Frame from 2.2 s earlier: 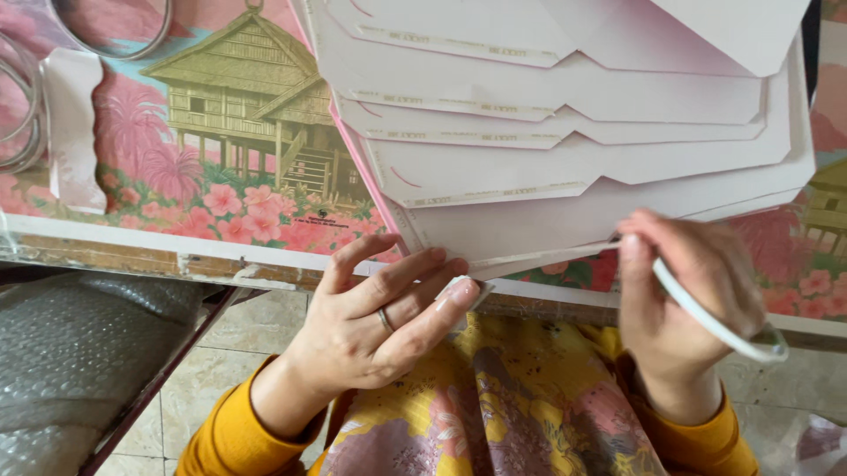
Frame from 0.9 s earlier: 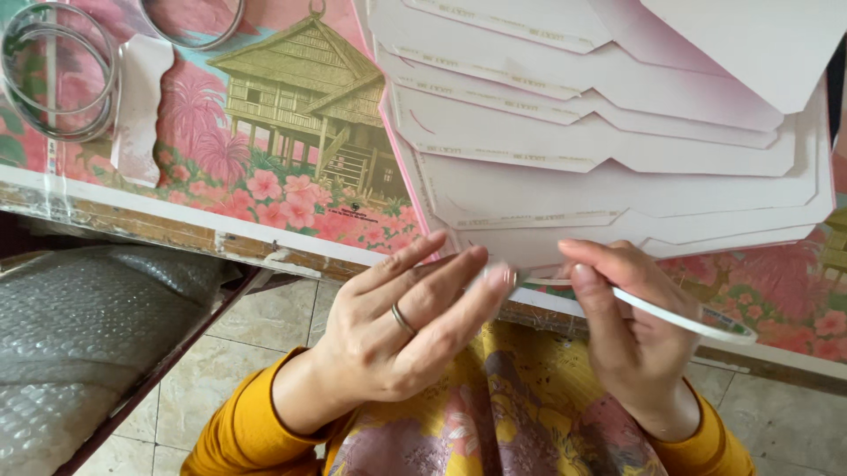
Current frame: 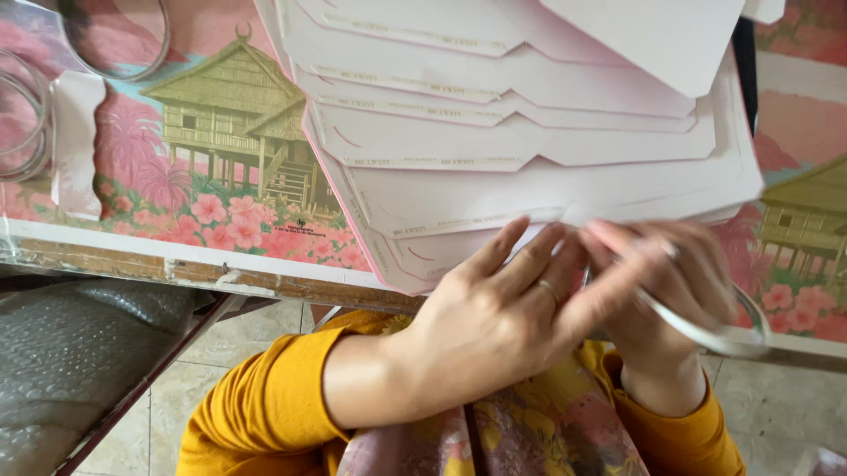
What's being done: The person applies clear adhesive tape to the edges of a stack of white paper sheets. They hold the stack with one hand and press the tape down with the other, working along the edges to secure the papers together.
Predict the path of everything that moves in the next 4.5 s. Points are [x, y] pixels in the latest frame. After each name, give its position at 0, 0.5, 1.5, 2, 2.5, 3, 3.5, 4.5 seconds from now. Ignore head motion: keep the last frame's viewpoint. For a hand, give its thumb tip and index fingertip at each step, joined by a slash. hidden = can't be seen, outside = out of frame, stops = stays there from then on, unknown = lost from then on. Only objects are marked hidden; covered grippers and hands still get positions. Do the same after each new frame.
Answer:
thin white tape roll: [705, 311] [650, 343] [661, 294] [684, 306] [596, 308] [657, 296] [675, 314] [627, 387]
fanned stack of white paper sheets: [523, 126] [507, 114] [503, 118] [504, 108] [517, 119] [517, 119] [518, 118] [517, 109]
left hand: [576, 285]/[652, 257] [533, 278]/[547, 199] [487, 298]/[533, 246] [496, 237]/[518, 201] [374, 326]/[382, 306] [379, 328]/[412, 289] [518, 244]/[570, 223] [511, 260]/[545, 210]
right hand: [591, 231]/[599, 233] [576, 275]/[574, 262] [577, 214]/[581, 220] [616, 253]/[607, 215] [507, 277]/[493, 257] [575, 234]/[583, 226] [600, 229]/[610, 225] [538, 333]/[543, 334]

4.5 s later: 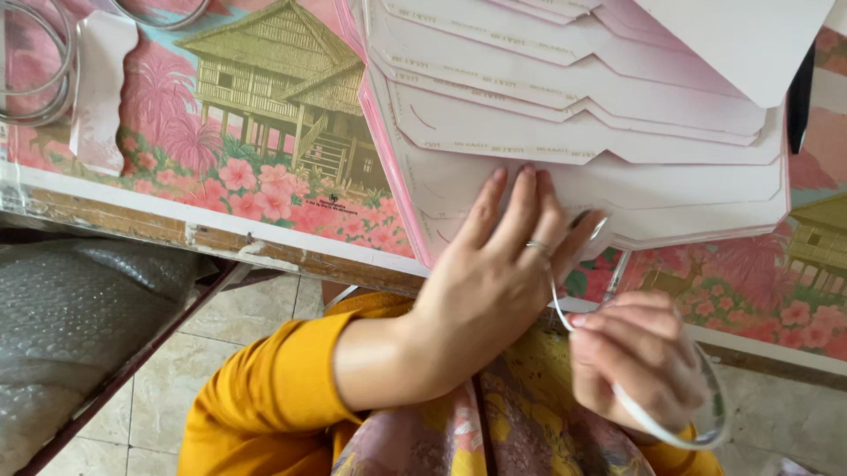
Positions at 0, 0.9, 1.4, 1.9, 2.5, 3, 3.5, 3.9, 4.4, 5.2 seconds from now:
thin white tape roll: [670, 394] [684, 308] [694, 302] [696, 334] [703, 300] [726, 313] [695, 332] [629, 309] [719, 298] [664, 299]
fanned stack of white paper sheets: [576, 106] [570, 123] [573, 120] [580, 112] [580, 112] [594, 110] [585, 106] [585, 106] [596, 112] [584, 94]
left hand: [560, 260]/[599, 211] [467, 297]/[490, 271] [542, 213]/[602, 185] [498, 267]/[532, 219] [426, 311]/[476, 271] [565, 236]/[655, 214] [518, 247]/[553, 196] [439, 299]/[470, 271] [616, 276]/[688, 239] [456, 257]/[495, 210]
right hand: [576, 334]/[584, 336] [613, 230]/[615, 228] [637, 259]/[638, 201] [603, 272]/[598, 248] [631, 231]/[639, 220] [653, 254]/[661, 213] [599, 269]/[587, 255] [538, 255]/[528, 227] [645, 229]/[628, 223] [567, 252]/[554, 229]

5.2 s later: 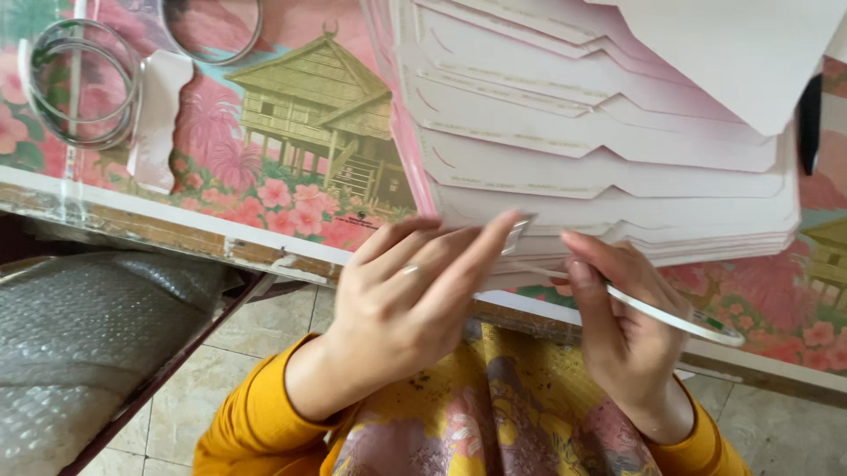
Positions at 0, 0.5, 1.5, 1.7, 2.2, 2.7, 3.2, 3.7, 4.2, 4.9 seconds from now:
thin white tape roll: [675, 313] [705, 301] [684, 364] [661, 296] [636, 292] [716, 300] [752, 319] [703, 333] [702, 308] [723, 293]
fanned stack of white paper sheets: [596, 119] [596, 119] [594, 114] [594, 123] [594, 123] [594, 123] [614, 119] [596, 116] [596, 116] [622, 114]
left hand: [477, 270]/[513, 226] [448, 271]/[481, 242] [572, 260]/[612, 216] [423, 289]/[480, 242] [472, 319]/[494, 304] [459, 291]/[494, 259] [627, 259]/[650, 195] [535, 249]/[565, 203] [447, 284]/[480, 251] [568, 192]/[607, 167]
right hand: [580, 267]/[567, 245] [626, 233]/[642, 219] [606, 295]/[607, 284] [573, 254]/[553, 234] [548, 241]/[533, 227] [642, 227]/[642, 221] [691, 231]/[689, 224] [617, 271]/[600, 256] [618, 230]/[621, 215] [652, 252]/[651, 197]

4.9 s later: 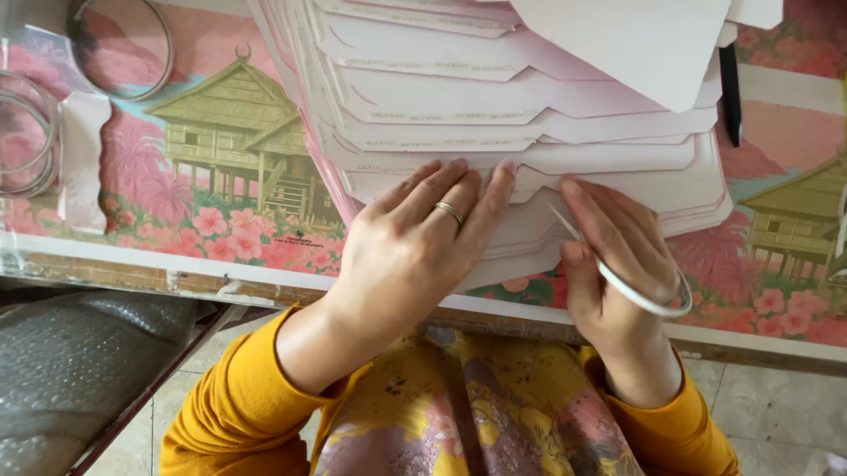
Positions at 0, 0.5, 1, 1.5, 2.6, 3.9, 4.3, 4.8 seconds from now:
thin white tape roll: [642, 280] [619, 306] [626, 298] [705, 303] [539, 283] [639, 283] [538, 242] [614, 264]
fanned stack of white paper sheets: [516, 112] [506, 112] [506, 112] [528, 109] [501, 107] [506, 91] stops
left hand: [482, 194]/[512, 166] [375, 281]/[438, 229] [381, 282]/[406, 264] [571, 265]/[654, 276] [351, 288]/[394, 247] [449, 235]/[479, 185] [330, 288]/[379, 250] [411, 261]/[453, 191]
right hand: [571, 245]/[569, 189] [524, 260]/[514, 234] [554, 226]/[556, 216] [612, 223]/[620, 221] [456, 237]/[437, 212] [548, 237]/[537, 220] [446, 215]/[429, 198] [531, 203]/[532, 207]

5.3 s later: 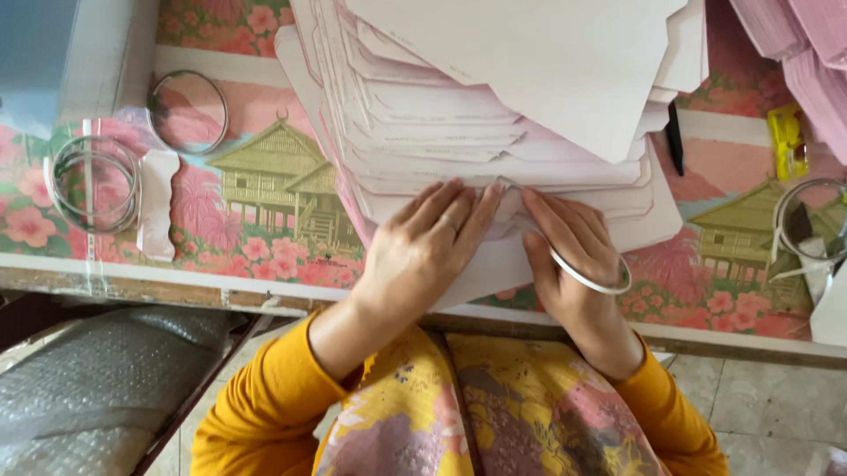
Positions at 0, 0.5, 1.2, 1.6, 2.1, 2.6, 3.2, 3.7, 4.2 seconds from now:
thin white tape roll: [590, 268] [537, 253] [578, 260] [621, 273] [581, 275] [503, 256] [584, 268] [600, 262] [504, 248]
fanned stack of white paper sheets: [500, 126] [488, 133] [488, 133] [500, 126] [486, 126] [481, 136] [481, 136] [479, 119] [459, 130]
left hand: [481, 210]/[498, 191] [357, 246]/[376, 211] [414, 258]/[447, 216] [482, 233]/[531, 221] [498, 261]/[484, 187] [352, 278]/[387, 249] [484, 258]/[512, 203] [455, 198]/[471, 171] [336, 259]/[359, 224]
right hand: [530, 227]/[526, 196] [469, 233]/[453, 223] [512, 213]/[514, 211] [548, 220]/[553, 213] [516, 233]/[506, 219] [437, 233]/[422, 218] [522, 216]/[530, 222] [546, 212]/[541, 181] [437, 229]/[422, 220]

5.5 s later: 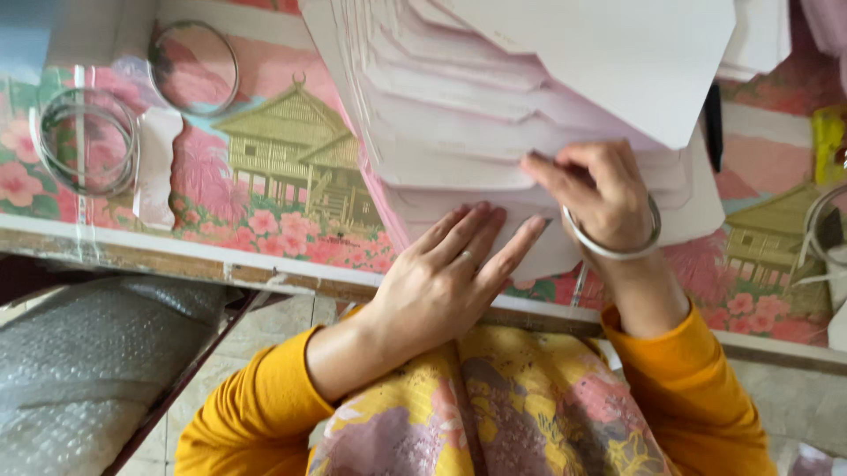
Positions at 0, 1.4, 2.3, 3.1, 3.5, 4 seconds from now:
thin white tape roll: [613, 227] [612, 253] [618, 257] [616, 255] [553, 245] [619, 253]
fanned stack of white paper sheets: [529, 106] [519, 121] [517, 94] [496, 116] [496, 116] [517, 131]
left hand: [515, 273]/[537, 227] [460, 247]/[471, 195] [520, 261]/[508, 186] [434, 228]/[451, 182] [390, 262]/[426, 226] [515, 252]/[549, 192]
right hand: [530, 168]/[527, 157] [544, 200]/[542, 200] [546, 221]/[542, 208] [551, 231]/[542, 214] [486, 221]/[476, 202] [554, 194]/[569, 224]

